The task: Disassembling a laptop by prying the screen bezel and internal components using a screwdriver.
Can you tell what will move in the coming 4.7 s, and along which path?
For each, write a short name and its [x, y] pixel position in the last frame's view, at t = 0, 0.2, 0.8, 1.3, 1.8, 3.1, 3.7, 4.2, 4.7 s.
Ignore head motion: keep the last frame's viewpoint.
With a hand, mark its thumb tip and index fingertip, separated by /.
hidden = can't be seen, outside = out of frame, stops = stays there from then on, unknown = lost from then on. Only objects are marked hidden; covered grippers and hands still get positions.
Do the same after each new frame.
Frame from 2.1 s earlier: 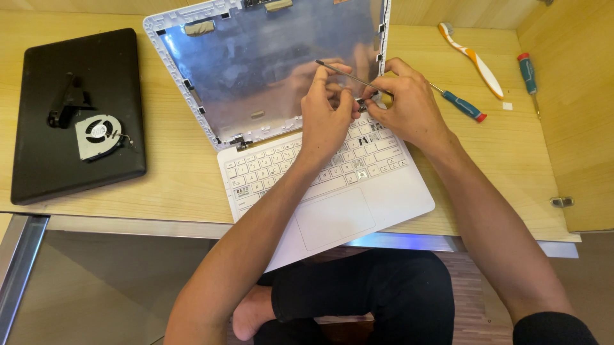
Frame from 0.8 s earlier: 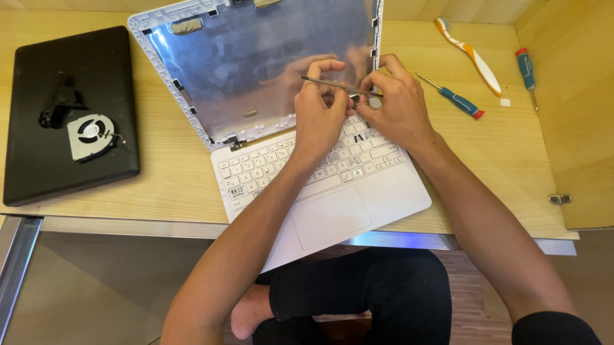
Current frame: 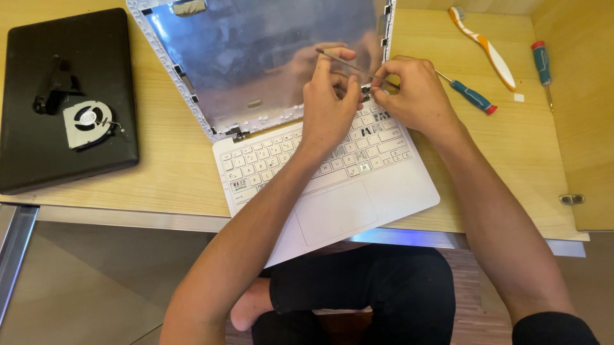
long black-handled screwdriver: [382, 81] [386, 75] [389, 72] [392, 70] [387, 78] [453, 58] [438, 43] [442, 42] [442, 38]
left hand: [352, 80]/[354, 60] [352, 78]/[353, 61] [353, 78]/[355, 58] [354, 102]/[355, 108] [354, 106]/[354, 108] [348, 99]/[354, 82] [350, 97]/[358, 83] stops
right hand: [376, 91]/[375, 91] [375, 87]/[379, 84] [371, 86]/[389, 74] [367, 90]/[384, 70] [365, 87]/[376, 84] [443, 57]/[418, 61] [439, 51]/[408, 52] [440, 46]/[412, 51] [439, 54]/[408, 51]

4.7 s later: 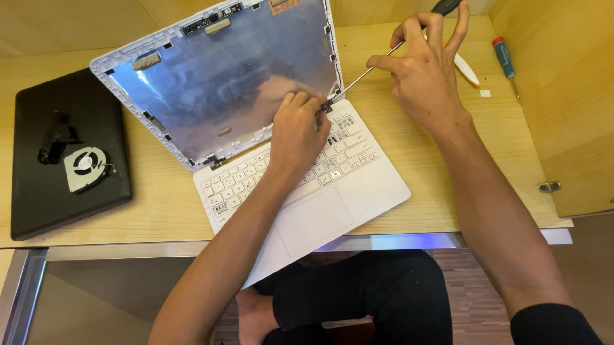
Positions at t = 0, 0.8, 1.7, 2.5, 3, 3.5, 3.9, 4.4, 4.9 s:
long black-handled screwdriver: [398, 47] [402, 48] [360, 108] [383, 56] [376, 83] [363, 93] [363, 90] [396, 72] [416, 67]
left hand: [319, 113]/[325, 96] [325, 109]/[325, 106] [305, 96]/[305, 96] [337, 104]/[340, 101] [337, 106]/[339, 100] [336, 105]/[338, 102] [329, 108]/[337, 104] stops
right hand: [399, 62]/[368, 63] [399, 58]/[370, 62] [357, 104]/[361, 110] [364, 60]/[363, 61] [363, 89]/[360, 87] [344, 103]/[343, 100] [345, 101]/[345, 101] [393, 77]/[370, 76] [413, 76]/[389, 78]

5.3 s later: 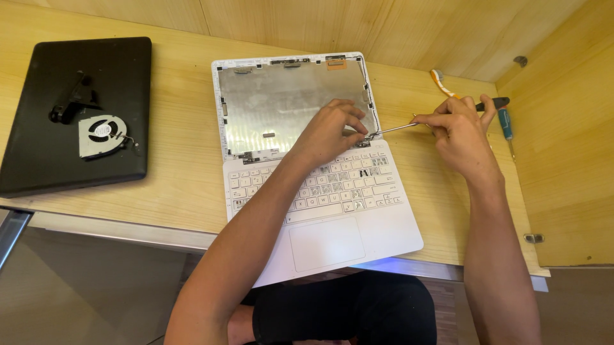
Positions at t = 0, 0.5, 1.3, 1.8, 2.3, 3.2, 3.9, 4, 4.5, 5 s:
long black-handled screwdriver: [437, 119] [437, 119] [412, 124] [399, 121] [382, 119] stops
left hand: [360, 138]/[365, 134] [363, 138]/[364, 133] [370, 137]/[369, 133] [372, 131]/[369, 125] [354, 126]/[360, 123] [354, 124]/[360, 123] [353, 121]/[361, 121] [353, 121]/[361, 120] [354, 121]/[363, 116] [355, 122]/[363, 116]
right hand: [431, 124]/[415, 121] [426, 123]/[409, 121] [389, 132]/[388, 128] [381, 131]/[380, 129] [370, 137]/[374, 139] [376, 142]/[382, 145] [375, 140]/[375, 140] stops

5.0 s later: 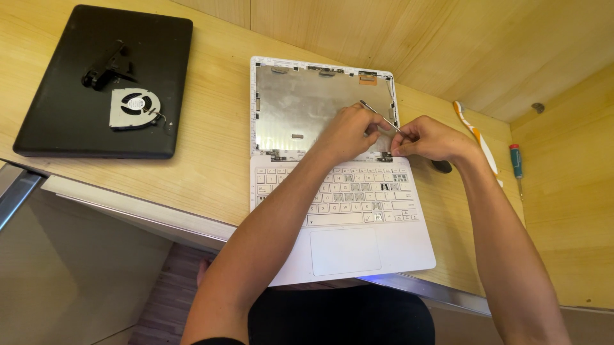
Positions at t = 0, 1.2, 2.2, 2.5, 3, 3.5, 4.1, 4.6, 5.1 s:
long black-handled screwdriver: [405, 135] [405, 134] [416, 136] [420, 135] [467, 126] [526, 121] [482, 119] [476, 122] [476, 119]
left hand: [379, 135]/[388, 131] [378, 134]/[387, 130] [381, 153]/[381, 150] [386, 142]/[381, 149] [367, 143]/[370, 155] [377, 142]/[391, 154] [384, 146]/[385, 151] [381, 151]/[388, 158] [380, 151]/[389, 156]
right hand: [396, 157]/[396, 156] [390, 157]/[395, 153] [394, 153]/[415, 153] [391, 152]/[412, 157] [466, 120]/[458, 106] [502, 109]/[475, 116] [460, 120]/[438, 135] [455, 124]/[435, 138] [453, 123]/[433, 137]

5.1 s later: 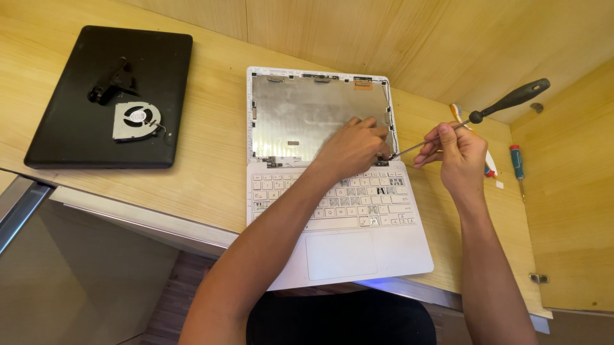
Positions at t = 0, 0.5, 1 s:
long black-handled screwdriver: [469, 121] [461, 119] [448, 116]
left hand: [376, 155]/[385, 160] [373, 155]/[382, 160] [398, 157]/[404, 150]
right hand: [446, 125]/[428, 140] [439, 125]/[423, 139] [419, 126]/[414, 138]

